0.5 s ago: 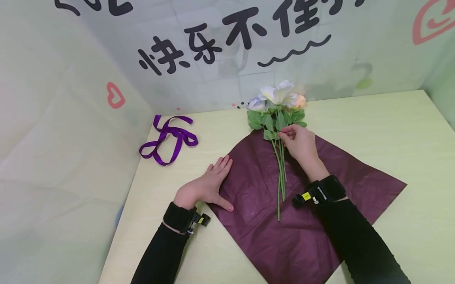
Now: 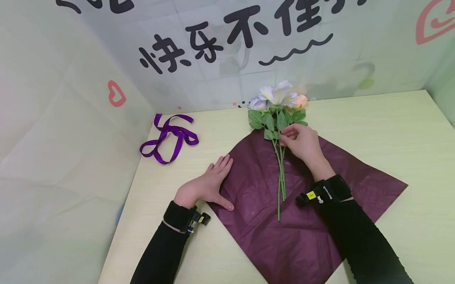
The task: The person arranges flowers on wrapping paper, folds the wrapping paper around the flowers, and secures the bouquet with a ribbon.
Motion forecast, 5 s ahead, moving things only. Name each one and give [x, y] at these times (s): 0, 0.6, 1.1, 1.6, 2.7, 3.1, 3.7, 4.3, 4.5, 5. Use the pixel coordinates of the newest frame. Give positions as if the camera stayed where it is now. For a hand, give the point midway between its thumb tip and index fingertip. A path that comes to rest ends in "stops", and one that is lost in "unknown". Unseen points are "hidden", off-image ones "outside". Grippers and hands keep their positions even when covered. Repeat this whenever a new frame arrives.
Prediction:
maroon and magenta wrapping paper: [294, 196] [294, 196] [294, 196] [294, 196] [294, 196] [293, 197] [293, 197] [292, 186] stops
right hand: [276, 136] [278, 136] [300, 151] [328, 193] [342, 229] [352, 227] [353, 224] [350, 227] [345, 225] [344, 224]

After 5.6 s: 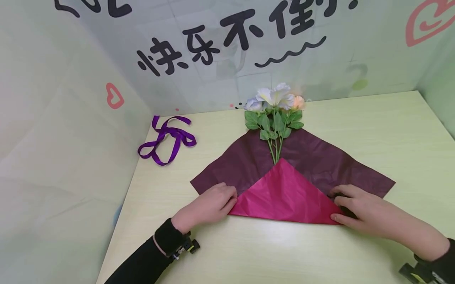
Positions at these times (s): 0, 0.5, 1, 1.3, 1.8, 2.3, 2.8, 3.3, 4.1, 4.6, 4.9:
left hand: [232, 200] [232, 199] [252, 206] [265, 209] [261, 213] [231, 210] [221, 211] [221, 211] [222, 211] [228, 211] [228, 211]
right hand: [327, 213] [324, 206] [309, 212] [295, 215] [300, 217] [340, 216] [348, 217] [348, 217] [343, 216] [289, 208] [270, 212]

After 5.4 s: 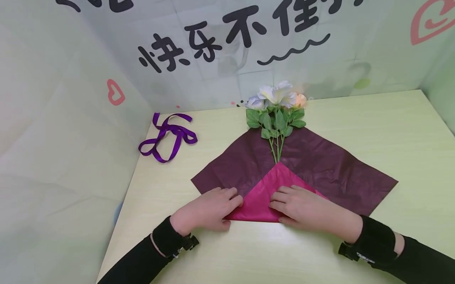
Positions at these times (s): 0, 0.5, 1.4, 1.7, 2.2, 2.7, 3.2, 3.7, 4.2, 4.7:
maroon and magenta wrapping paper: [290, 180] [290, 180] [298, 179] [301, 178] [303, 176] stops
left hand: [230, 210] [232, 208] [254, 185] [263, 182] [256, 187] [266, 194] [268, 197] [269, 198] [260, 178] [256, 150]
right hand: [270, 210] [270, 210] [263, 212] [268, 210] [276, 217] [280, 221] [289, 226] [283, 220] [283, 220] [279, 217]

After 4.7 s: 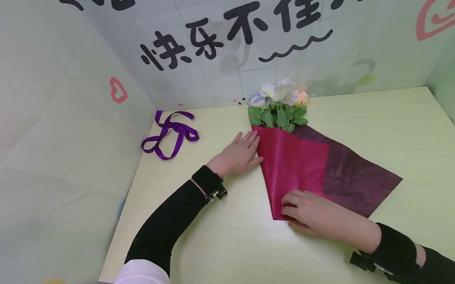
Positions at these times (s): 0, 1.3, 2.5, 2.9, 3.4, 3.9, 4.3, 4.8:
left hand: [257, 148] [267, 166] [260, 151] [257, 152] [254, 154] [265, 165] stops
right hand: [280, 215] [274, 212] [270, 210] [272, 211] [273, 214] [273, 215] [283, 218] [302, 207]

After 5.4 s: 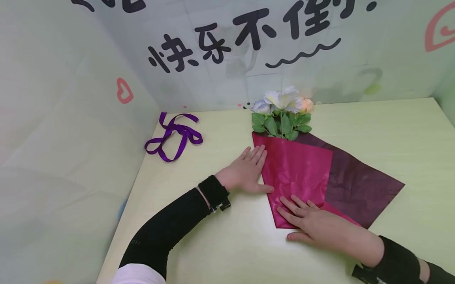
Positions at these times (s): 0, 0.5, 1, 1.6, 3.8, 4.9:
maroon and magenta wrapping paper: [309, 181] [309, 180] [308, 180] [309, 181] [303, 177] [287, 178]
left hand: [266, 168] [257, 148] [268, 178] [271, 176] [286, 188] [285, 222]
right hand: [276, 223] [277, 222] [281, 220] [316, 207] [308, 204] [298, 188]

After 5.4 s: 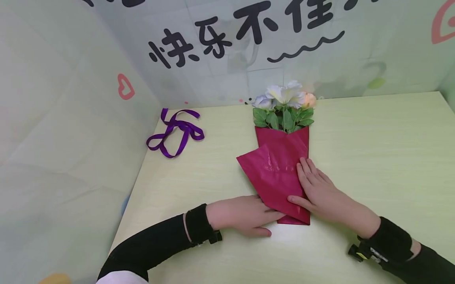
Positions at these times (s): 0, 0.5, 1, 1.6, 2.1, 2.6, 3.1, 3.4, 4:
left hand: [275, 219] [242, 173] [271, 183] [269, 186] [268, 188] [273, 190] [294, 218] [296, 227] unknown
right hand: [287, 181] [284, 181] [284, 182] [290, 162] [289, 151] [289, 154] [290, 152] [292, 143] [292, 143]

